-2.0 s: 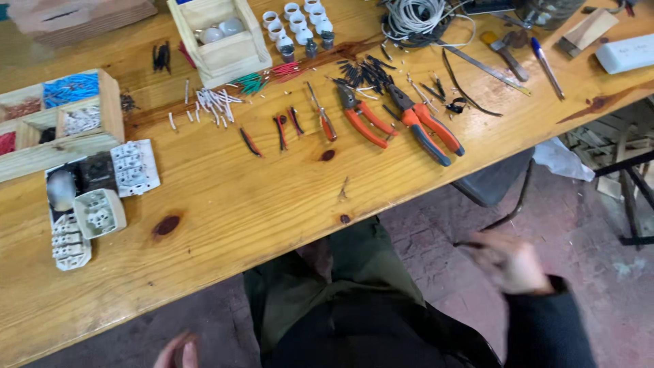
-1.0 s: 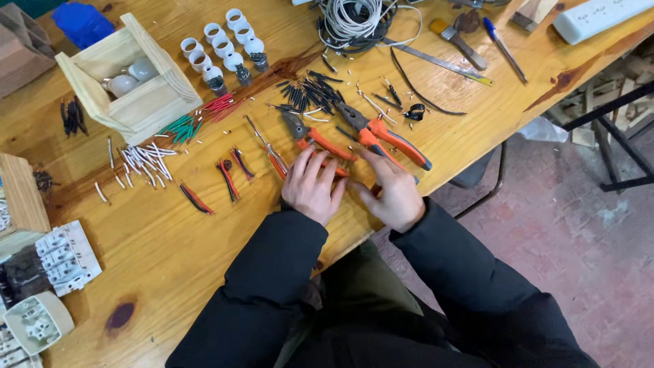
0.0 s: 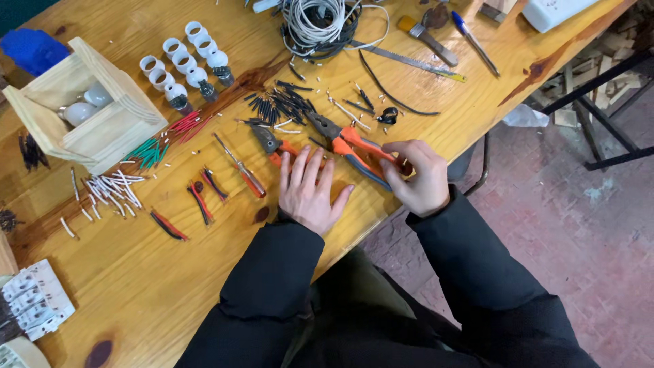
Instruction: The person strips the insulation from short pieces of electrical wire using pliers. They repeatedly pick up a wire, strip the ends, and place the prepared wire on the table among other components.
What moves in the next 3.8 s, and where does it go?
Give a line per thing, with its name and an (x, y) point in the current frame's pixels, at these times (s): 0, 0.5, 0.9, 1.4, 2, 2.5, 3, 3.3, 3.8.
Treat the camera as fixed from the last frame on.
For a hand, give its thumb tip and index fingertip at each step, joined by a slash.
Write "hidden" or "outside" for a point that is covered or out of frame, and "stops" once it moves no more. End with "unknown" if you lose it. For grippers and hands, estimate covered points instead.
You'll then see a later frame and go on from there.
orange and grey combination pliers: (347, 142) (347, 142) (347, 142) (344, 144) (362, 135) (353, 166) (340, 177) (339, 181) (345, 186)
short white wire piece: (348, 113) (349, 113) (336, 134) (300, 178) (292, 174) (301, 190) (292, 194) (299, 199) (311, 219)
left hand: (351, 185)/(331, 161) (349, 183)/(331, 160) (336, 177)/(328, 161) (294, 167)/(296, 157) (297, 172)/(302, 163) (309, 189)/(308, 185) (297, 190)/(301, 189) (308, 195)/(305, 191) (312, 205)/(317, 204)
right hand: (386, 159)/(383, 148) (371, 133)/(369, 117) (360, 152)/(360, 143) (334, 176)/(341, 162) (354, 156)/(362, 127) (345, 161)/(335, 149) (334, 186)/(314, 161) (330, 178)/(319, 162) (322, 175)/(326, 160)

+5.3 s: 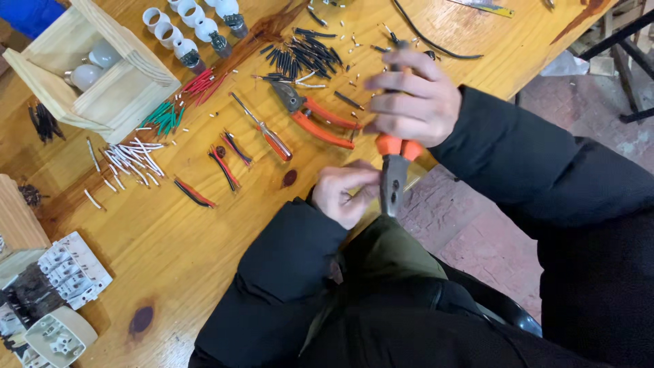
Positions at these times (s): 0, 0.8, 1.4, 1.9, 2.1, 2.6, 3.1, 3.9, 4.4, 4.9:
orange and grey combination pliers: (399, 141) (396, 122) (398, 72) (382, 84) (374, 81) stops
orange-handled shears: (309, 113) (309, 113) (309, 113) (309, 113) (309, 113) (306, 114) (257, 86) (245, 181) stops
short white wire piece: (374, 182) (351, 151) (333, 156) (305, 158) (291, 161) (259, 174) (204, 180) (168, 201) (174, 193) (198, 214)
left hand: (385, 186)/(390, 180) (363, 157)/(362, 146) (321, 138)/(328, 135) (303, 158)/(305, 140) (294, 167)/(290, 151) (265, 176)/(255, 165) (208, 180)/(205, 170) (176, 189)/(166, 187) (174, 190)/(175, 188) (202, 213)/(208, 211)
right hand: (360, 132)/(371, 122) (389, 112)/(381, 101) (384, 79)/(381, 85) (374, 104)/(389, 68) (368, 99)/(380, 67) (318, 146)/(315, 110) (265, 130)/(264, 84) (243, 184)/(205, 167) (241, 187)/(206, 172) (223, 182)/(207, 183)

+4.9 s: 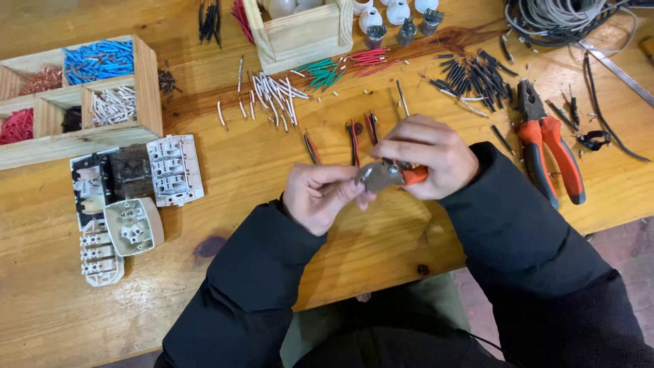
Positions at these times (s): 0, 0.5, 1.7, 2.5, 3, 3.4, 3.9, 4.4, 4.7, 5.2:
orange-handled shears: (410, 174) (400, 166) (400, 168) (409, 171) (408, 169) (412, 177) (407, 168) (416, 182) (416, 178) (451, 130)
short white wire piece: (360, 183) (347, 164) (347, 168) (355, 188) (352, 179) (356, 194) (351, 176) (357, 198) (357, 190) (357, 167)
left hand: (364, 183)/(371, 184) (350, 163)/(350, 161) (352, 169)/(353, 164) (367, 182)/(364, 180) (360, 170)/(365, 169) (375, 191)/(377, 193) (360, 169)/(368, 172) (365, 189)/(377, 201) (363, 183)/(377, 188) (372, 162)/(385, 169)
right hand: (388, 163)/(374, 157) (385, 156)/(368, 142) (385, 158)/(371, 146) (387, 162)/(373, 154) (388, 158)/(375, 152) (389, 173)/(371, 164) (386, 161)/(374, 151) (391, 180)/(374, 167) (388, 178)/(373, 164) (427, 138)/(416, 124)

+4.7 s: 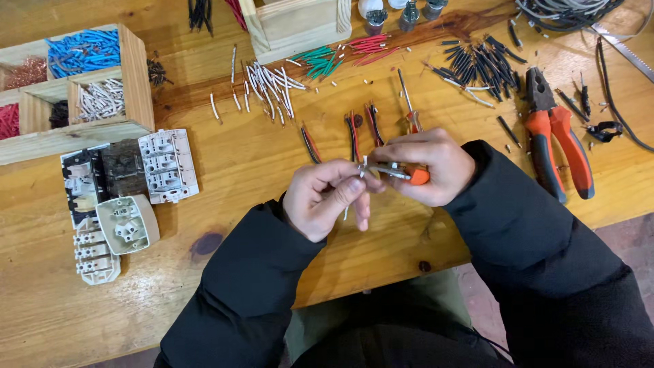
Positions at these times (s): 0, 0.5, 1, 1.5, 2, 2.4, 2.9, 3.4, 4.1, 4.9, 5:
orange and grey combination pliers: (549, 124) (549, 124) (549, 124) (549, 124) (549, 124) (547, 124) (582, 144) (522, 195) (507, 192) (497, 194) (501, 194)
orange-handled shears: (417, 175) (453, 124) (461, 120) (462, 117) (448, 135) stops
short white wire piece: (355, 188) (355, 163) (364, 172) (371, 174) (387, 184) (403, 202) (402, 205) (402, 204) (399, 207) stops
left hand: (361, 181)/(376, 186) (371, 158)/(385, 165) (373, 168)/(384, 176) (385, 177)/(385, 169) (396, 185)/(393, 182) (413, 203)/(413, 198) (411, 205)/(411, 199) (405, 204)/(414, 198) (407, 209)/(411, 201) (407, 212)/(408, 206) (406, 211)/(411, 207)
right hand: (388, 175)/(372, 159) (429, 133)/(417, 117) (440, 122)/(429, 108) (448, 128)/(482, 96) (434, 152)/(464, 125) (520, 151)/(575, 127) (563, 170)/(592, 127) (526, 169)/(525, 162) (514, 160)/(508, 170) (506, 168)/(500, 167) (512, 168)/(504, 166)

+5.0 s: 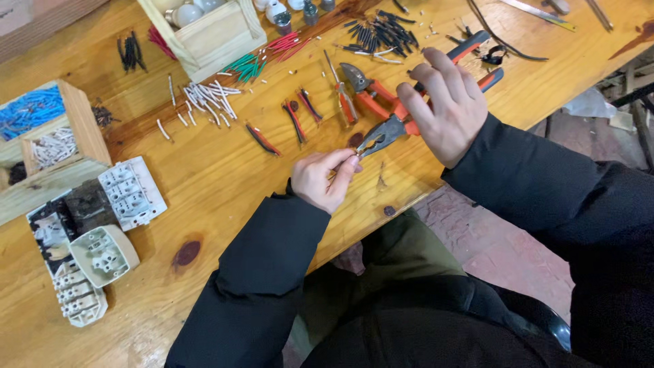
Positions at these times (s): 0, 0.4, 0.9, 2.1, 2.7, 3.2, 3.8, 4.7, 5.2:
orange and grey combination pliers: (415, 111) (414, 110) (413, 114) (412, 107) (409, 113) (413, 109) (410, 111) (407, 101) (404, 104)
left hand: (353, 159)/(358, 157) (354, 159)/(361, 162) (356, 161)/(354, 155) (356, 158)/(355, 152) (354, 158)/(351, 154) (350, 155)/(350, 149) (346, 152)/(346, 148) stops
right hand: (413, 86)/(408, 88) (414, 84)/(402, 85) (415, 81)/(410, 92) (412, 79)/(398, 71) (412, 80)/(408, 88) (413, 73)/(411, 85) (414, 76)/(409, 88) (403, 68)/(389, 55) (404, 66)/(399, 75)

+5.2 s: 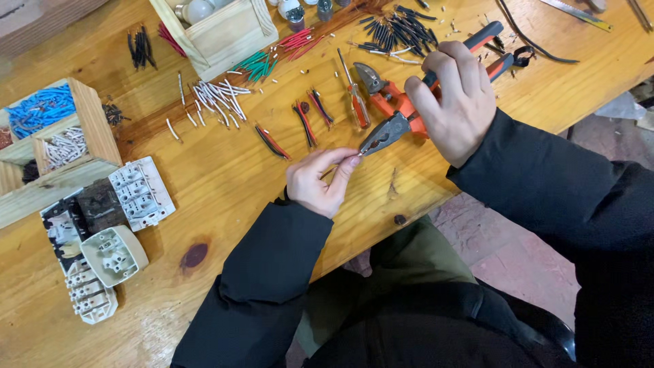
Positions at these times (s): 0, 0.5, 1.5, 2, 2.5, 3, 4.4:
right hand: (421, 73)/(416, 83) (419, 75)/(415, 87) (423, 86)/(421, 95) (425, 78)/(410, 71) (418, 64)/(402, 57) (418, 64)/(411, 80) (417, 74)/(423, 87)

